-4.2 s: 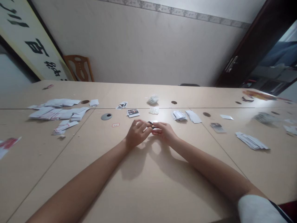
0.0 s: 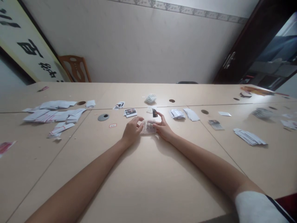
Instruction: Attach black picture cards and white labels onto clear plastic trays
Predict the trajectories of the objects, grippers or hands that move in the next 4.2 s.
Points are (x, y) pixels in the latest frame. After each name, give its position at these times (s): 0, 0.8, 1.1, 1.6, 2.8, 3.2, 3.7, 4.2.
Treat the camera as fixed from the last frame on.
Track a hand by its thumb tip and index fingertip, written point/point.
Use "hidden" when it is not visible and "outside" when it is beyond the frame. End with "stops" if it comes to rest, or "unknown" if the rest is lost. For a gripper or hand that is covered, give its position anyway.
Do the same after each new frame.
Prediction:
black picture card: (155, 113) (162, 111) (161, 117) (150, 127) (165, 97) (171, 109) (179, 108) (180, 115)
clear plastic tray: (148, 128) (151, 127) (152, 127) (150, 130) (155, 105) (169, 117) (174, 118) (176, 129)
left hand: (144, 123)/(144, 121) (150, 126)/(146, 121) (151, 127)/(148, 122) (150, 128)/(146, 123) (152, 102)/(141, 93) (166, 107)/(150, 100) (177, 116)/(155, 103) (176, 118)/(158, 110)
right hand: (152, 125)/(156, 112) (157, 118)/(163, 111) (163, 117)/(162, 116) (152, 125)/(151, 126) (163, 90)/(165, 95) (169, 99)/(171, 105) (177, 99)/(177, 106) (180, 107)/(181, 113)

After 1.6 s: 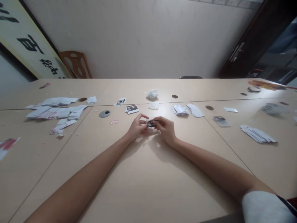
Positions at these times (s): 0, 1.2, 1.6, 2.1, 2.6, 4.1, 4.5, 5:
black picture card: (152, 123) (169, 90) (177, 103) (187, 102) (190, 111) (173, 98) stops
clear plastic tray: (152, 126) (158, 100) (175, 113) (181, 114) (183, 127) (169, 112) stops
left hand: (152, 125)/(148, 119) (154, 95)/(142, 87) (172, 101)/(152, 93) (187, 112)/(158, 96) (185, 114)/(161, 105) (166, 95)/(154, 93) stops
right hand: (154, 121)/(153, 122) (167, 82)/(169, 88) (174, 91)/(177, 99) (185, 91)/(185, 100) (189, 100)/(190, 108) (173, 90)/(172, 96) stops

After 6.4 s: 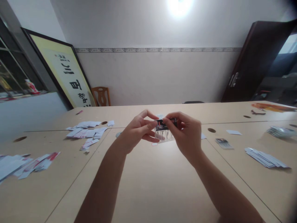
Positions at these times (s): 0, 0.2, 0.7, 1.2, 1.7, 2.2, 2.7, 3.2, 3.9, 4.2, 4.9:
right hand: (166, 119)/(166, 123) (166, 119)/(166, 123) (166, 119)/(166, 123) (166, 119)/(165, 123) (169, 118)/(170, 122) (168, 120)/(168, 123) (168, 119)/(168, 124) (168, 120)/(168, 124) (168, 119)/(167, 123) (167, 119)/(168, 123) (171, 119)/(171, 120)

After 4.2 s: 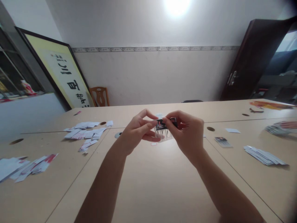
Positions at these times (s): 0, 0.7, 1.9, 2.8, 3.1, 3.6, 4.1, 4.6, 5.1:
black picture card: (166, 124) (169, 121) (160, 118) (160, 119) (166, 116) (171, 123) stops
clear plastic tray: (165, 131) (164, 129) (157, 124) (157, 125) (159, 123) (169, 130) stops
left hand: (161, 122)/(156, 121) (159, 121)/(153, 119) (156, 115)/(152, 117) (157, 116)/(152, 117) (156, 116)/(152, 118) (161, 116)/(157, 119) (161, 118)/(159, 121) (164, 123)/(159, 122) (164, 122)/(158, 122)
right hand: (166, 119)/(166, 122) (170, 118)/(170, 120) (167, 117)/(164, 120) (165, 117)/(163, 120) (169, 115)/(168, 116) (171, 119)/(172, 122) stops

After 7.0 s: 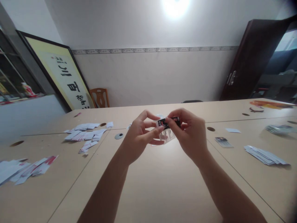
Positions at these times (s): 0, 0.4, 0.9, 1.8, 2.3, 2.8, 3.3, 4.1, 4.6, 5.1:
black picture card: (168, 123) (168, 123) (167, 123) (165, 121) (163, 121) (159, 114) (189, 122) (206, 131) (220, 138) (220, 138)
clear plastic tray: (167, 132) (166, 131) (166, 132) (166, 129) (164, 128) (161, 119) (190, 126) (208, 135) (222, 141) (222, 141)
left hand: (167, 127)/(158, 123) (168, 127)/(157, 124) (168, 127)/(158, 124) (164, 127)/(155, 122) (160, 125)/(153, 118) (160, 122)/(150, 114) (156, 125)/(148, 113) (141, 122)/(139, 117) (141, 131)/(138, 129) (138, 133)/(135, 129)
right hand: (169, 119)/(169, 122) (168, 119)/(168, 122) (167, 119)/(169, 121) (171, 117)/(174, 117) (173, 125)/(171, 121) (155, 131)/(167, 102) (188, 130)/(199, 117) (210, 135)/(219, 127) (168, 124)/(168, 119) (161, 133)/(159, 130)

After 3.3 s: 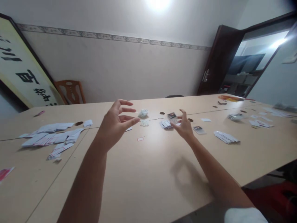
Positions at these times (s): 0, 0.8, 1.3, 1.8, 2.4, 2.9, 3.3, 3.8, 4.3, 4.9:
black picture card: (172, 115) (186, 122) (197, 127) stops
clear plastic tray: (173, 119) (188, 125) (198, 130) stops
black picture card: hidden (125, 128) (125, 128) (125, 127) (127, 120) (138, 113) (144, 109) (146, 112) (146, 114) (145, 115)
clear plastic tray: (144, 123) (144, 123) (144, 123) (142, 126) (143, 138) stops
left hand: (141, 119)/(132, 107) (125, 118)/(123, 113) (126, 128)/(123, 126) (122, 130)/(119, 126) (128, 124)/(125, 119) (137, 117)/(135, 111) (142, 112)/(142, 113) (142, 116)/(147, 119) (142, 116)/(147, 123) (144, 117)/(143, 127)
right hand: (171, 123)/(180, 110) (189, 126)/(196, 118) (153, 119)/(152, 114) (146, 128)/(144, 126) (138, 124)/(138, 124) (145, 117)/(146, 119) (148, 115)/(149, 117) (149, 116)/(151, 120) (150, 116)/(149, 121) (147, 116)/(146, 122)

